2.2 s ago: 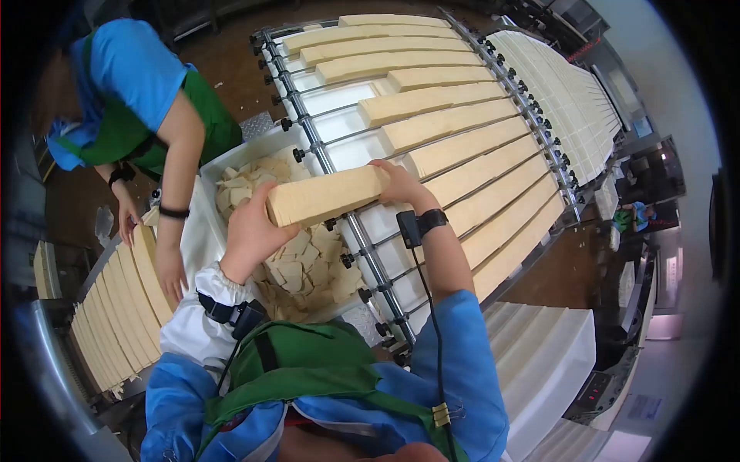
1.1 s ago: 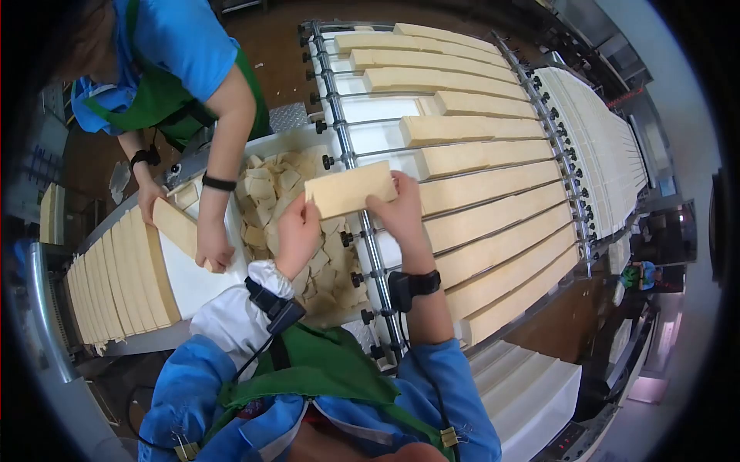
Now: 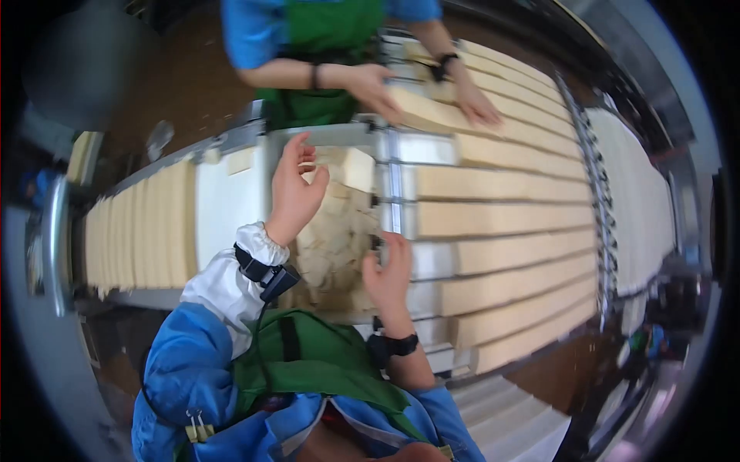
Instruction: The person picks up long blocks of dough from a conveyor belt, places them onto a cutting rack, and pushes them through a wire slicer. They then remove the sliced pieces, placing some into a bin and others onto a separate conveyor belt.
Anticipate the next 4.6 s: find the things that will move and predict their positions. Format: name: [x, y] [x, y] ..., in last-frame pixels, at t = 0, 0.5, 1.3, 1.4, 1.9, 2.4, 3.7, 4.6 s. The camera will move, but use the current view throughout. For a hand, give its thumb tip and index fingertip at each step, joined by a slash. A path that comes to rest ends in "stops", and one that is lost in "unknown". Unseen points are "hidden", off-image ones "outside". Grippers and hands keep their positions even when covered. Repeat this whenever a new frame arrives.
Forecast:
long dough block: [180, 224] [180, 224] [175, 225] [177, 225] [221, 239] [317, 301] [421, 397] [448, 344]
left hand: [324, 169]/[311, 136] [200, 288]/[182, 270] [179, 284]/[180, 261] [181, 282]/[183, 262] [209, 278]/[199, 245] [261, 302]/[267, 263] [371, 411]/[380, 373] [420, 340]/[428, 314]
right hand: [372, 253]/[384, 233] [215, 235]/[212, 215] [175, 185]/[181, 164] [177, 187]/[186, 166] [252, 237]/[261, 193] [365, 316]/[380, 292] [410, 397]/[424, 391] [457, 341]/[474, 334]

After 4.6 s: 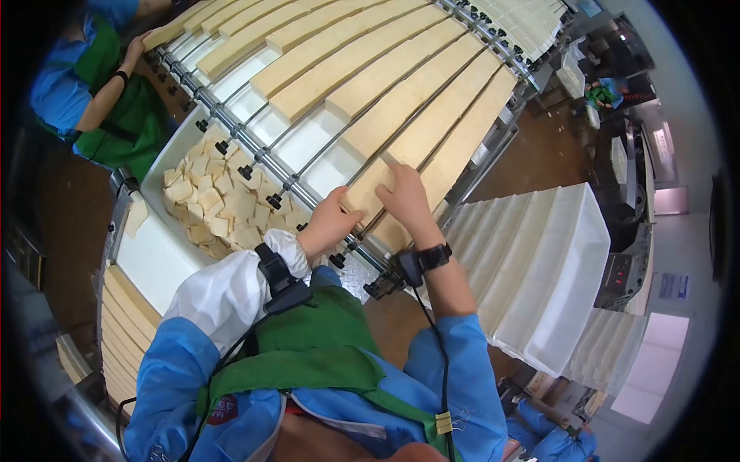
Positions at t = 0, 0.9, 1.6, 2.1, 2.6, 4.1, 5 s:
long dough block: [372, 188] [368, 165] hidden hidden hidden hidden hidden
long dough block: [132, 300] [132, 300] [159, 301] [154, 294] [172, 265] [274, 163] [273, 163]
left hand: [356, 211]/[343, 185] [198, 252]/[175, 231] [172, 348]/[160, 340] [165, 350]/[159, 335] [177, 328]/[153, 314] [237, 195]/[220, 179] [235, 206]/[223, 184]
right hand: [383, 182]/[393, 163] [326, 246]/[335, 228] [116, 294]/[104, 278] [115, 289]/[107, 271] [136, 245]/[145, 211] [269, 173]/[282, 155] [238, 198]/[259, 133]

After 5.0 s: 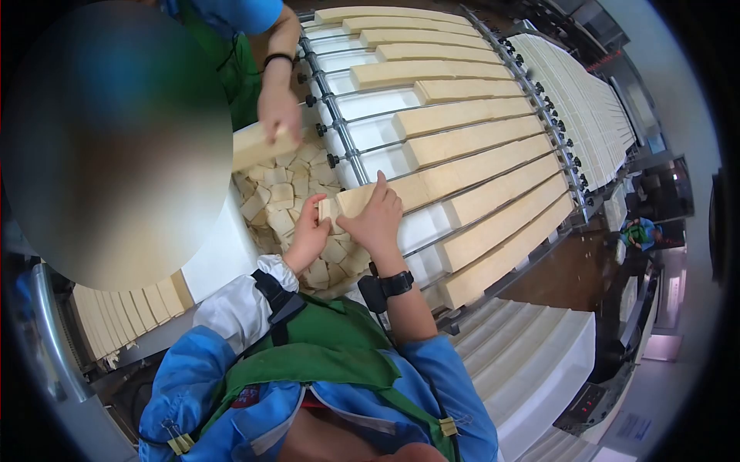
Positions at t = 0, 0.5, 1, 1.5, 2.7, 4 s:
long dough block: [372, 200] [444, 177] hidden hidden hidden hidden
long dough block: [171, 293] [171, 293] [171, 293] [171, 293] [140, 254] [242, 212]
small square dough offcut: [324, 210] [310, 223] hidden hidden hidden hidden
left hand: [329, 220]/[326, 195] [300, 233]/[300, 199] [256, 233]/[237, 207] unknown
right hand: [340, 218]/[386, 175] [420, 217]/[450, 189] [321, 186]/[340, 147] unknown

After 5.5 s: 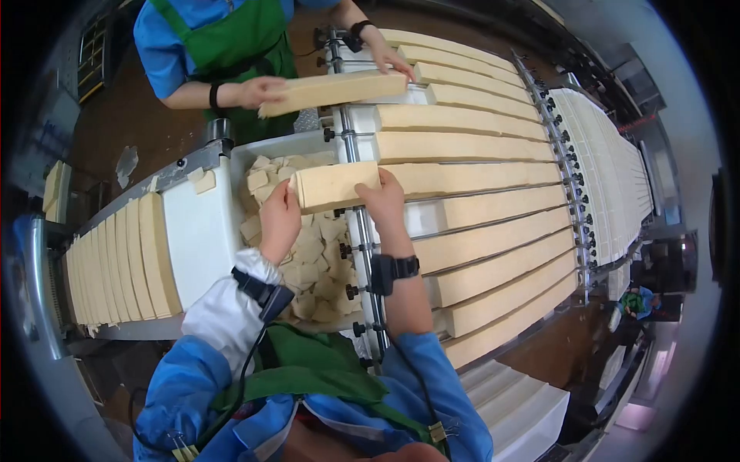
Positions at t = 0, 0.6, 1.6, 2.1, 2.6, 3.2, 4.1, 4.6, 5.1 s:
long dough block: [338, 185] [414, 216] hidden hidden hidden hidden hidden hidden hidden
long dough block: [158, 255] [158, 255] [158, 255] [194, 251] [197, 248] [240, 262] [268, 375] [364, 305] [386, 337]
left hand: [292, 189]/[294, 180] [384, 229]/[387, 220] [190, 312]/[170, 300] [176, 316]/[167, 291] [175, 310]/[169, 287] [194, 297]/[184, 275] [206, 310]/[166, 300] [296, 321]/[294, 287] [353, 398]/[361, 357]
right hand: [358, 187]/[371, 173] [422, 230]/[440, 212] [204, 261]/[197, 242] [152, 223]/[153, 201] [158, 216]/[161, 191] [242, 264]/[237, 229] [345, 410]/[393, 388] [406, 344]/[437, 326] [434, 350]/[443, 316]

